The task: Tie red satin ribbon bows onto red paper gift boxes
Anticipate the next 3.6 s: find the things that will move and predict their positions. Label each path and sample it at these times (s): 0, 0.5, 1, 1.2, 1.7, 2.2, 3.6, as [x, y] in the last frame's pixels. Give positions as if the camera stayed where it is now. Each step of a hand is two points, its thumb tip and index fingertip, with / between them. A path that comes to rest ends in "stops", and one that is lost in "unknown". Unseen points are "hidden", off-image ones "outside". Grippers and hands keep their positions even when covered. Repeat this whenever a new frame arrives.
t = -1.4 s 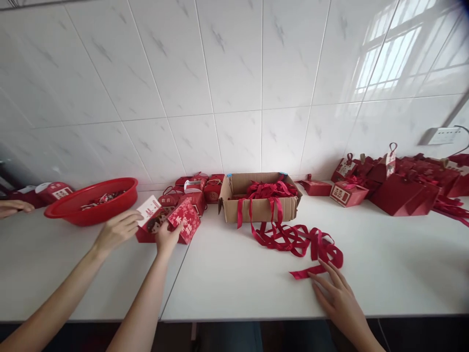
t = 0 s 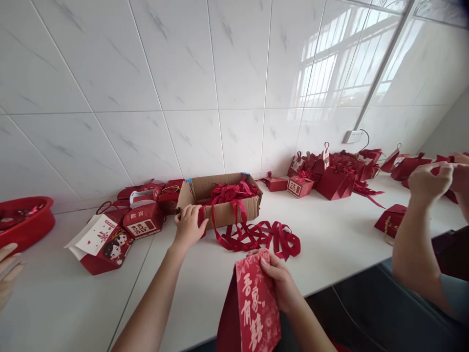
red floral gift box with calligraphy: [249, 305] [235, 318] [234, 332] [233, 330] [231, 313] [230, 313] [233, 304]
cardboard box of red ribbons: [220, 201] [220, 219] [221, 224] stops
left hand: [205, 216]/[204, 207] [200, 259]/[205, 255] [198, 254]/[201, 249] [212, 220]/[209, 201] [250, 243]/[260, 222] unknown
right hand: [260, 261]/[253, 257] [239, 275]/[240, 277] [234, 293]/[223, 267] [234, 292]/[222, 270] [231, 296]/[221, 287] [228, 292]/[221, 257] [220, 297]/[214, 283]

